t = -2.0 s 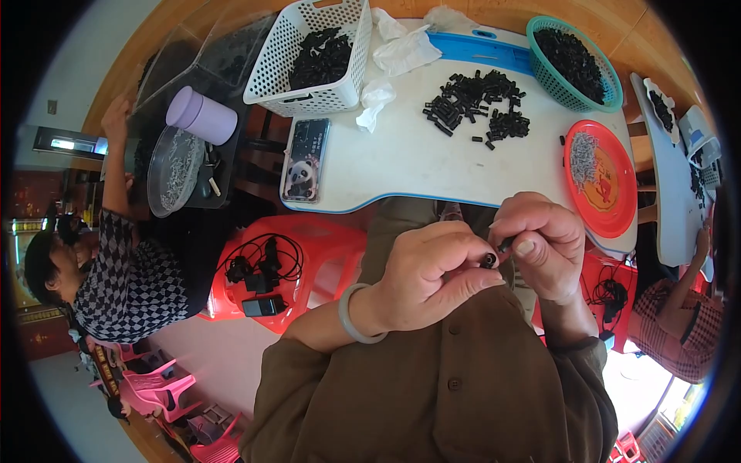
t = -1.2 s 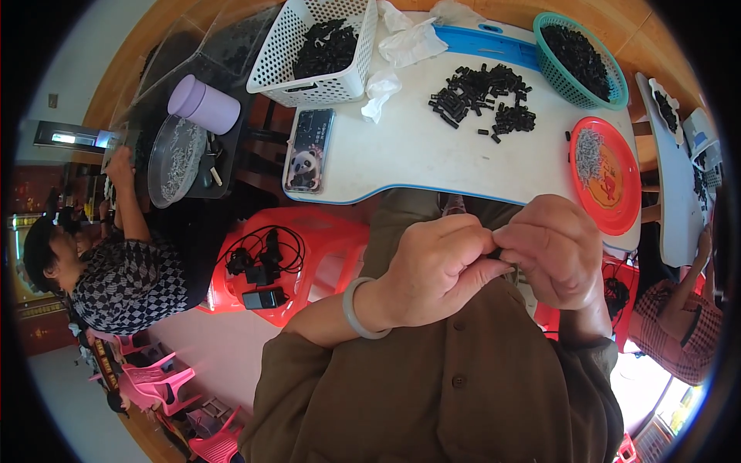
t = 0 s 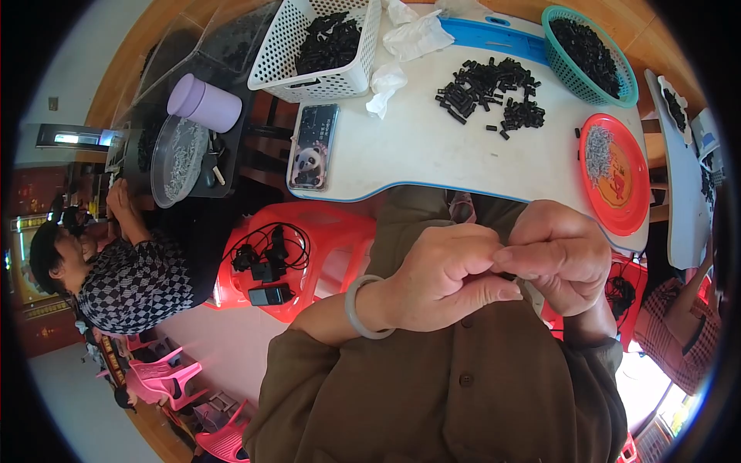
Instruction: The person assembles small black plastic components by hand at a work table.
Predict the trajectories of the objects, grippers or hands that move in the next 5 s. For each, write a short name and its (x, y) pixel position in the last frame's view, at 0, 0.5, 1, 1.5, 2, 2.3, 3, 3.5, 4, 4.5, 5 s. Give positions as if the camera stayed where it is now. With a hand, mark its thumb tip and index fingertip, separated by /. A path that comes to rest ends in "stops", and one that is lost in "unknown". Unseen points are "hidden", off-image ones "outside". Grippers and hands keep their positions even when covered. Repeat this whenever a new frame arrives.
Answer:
black plastic tube: (504, 274) (504, 258) hidden hidden hidden hidden hidden hidden hidden hidden hidden
black plastic tube: (491, 127) (491, 127) (491, 127) (491, 127) (491, 127) (491, 127) (491, 127) (491, 127) (491, 127) (475, 135) (458, 144)
left hand: (514, 301)/(505, 280) (510, 279)/(507, 260) (510, 247)/(515, 236) (501, 228)/(506, 220) (502, 217)/(502, 214) (505, 217)/(503, 217) (492, 209)/(490, 204) (344, 72)/(333, 70) (452, 124)/(451, 114) (491, 141)/(491, 137) (458, 138)/(463, 129)
right hand: (512, 276)/(499, 262) (553, 252)/(514, 256) (510, 233)/(501, 250) (508, 217)/(496, 237) (505, 211)/(489, 220) (508, 213)/(492, 219) (506, 203)/(486, 208) (489, 213)/(485, 213) (509, 185)/(511, 185) (519, 159)/(521, 158) (577, 177)/(582, 170)

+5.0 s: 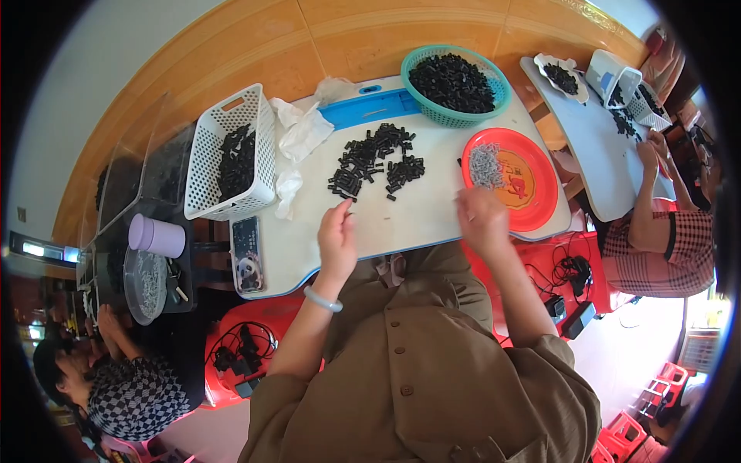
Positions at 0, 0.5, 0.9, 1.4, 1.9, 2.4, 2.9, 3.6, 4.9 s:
black plastic tube: (350, 223) (337, 236) (341, 243) (357, 250) (395, 288) (383, 311) (388, 310) (369, 289) (346, 228)
small metal spring: hidden hidden hidden (501, 193) (430, 281) (417, 295) (400, 307) hidden hidden
left hand: (349, 218)/(350, 209) (341, 238)/(342, 231) (346, 247)/(347, 240) (362, 253)/(345, 241) (409, 298)/(401, 279) (397, 323)/(405, 298) (400, 323)/(409, 304) (384, 301)/(387, 284) (353, 234)/(351, 227)
right hand: (461, 205)/(462, 198) (493, 199)/(495, 199) (503, 192)/(506, 193) (511, 193)/(508, 186) (443, 281)/(436, 247) (427, 290)/(411, 246) (413, 297)/(389, 260) (388, 278)/(373, 262) (389, 194)/(400, 162)

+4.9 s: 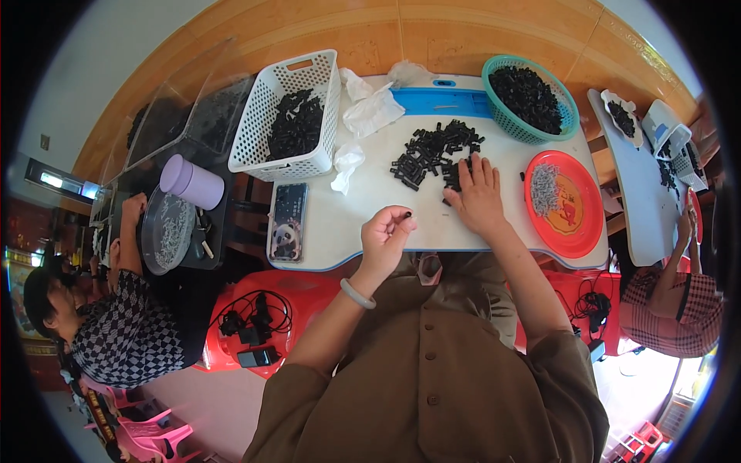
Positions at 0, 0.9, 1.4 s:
left hand: (411, 224)/(409, 216) (400, 219)/(399, 212) (393, 216)/(392, 210)
right hand: (449, 192)/(466, 163) (451, 191)/(469, 170) (382, 306)/(382, 286)

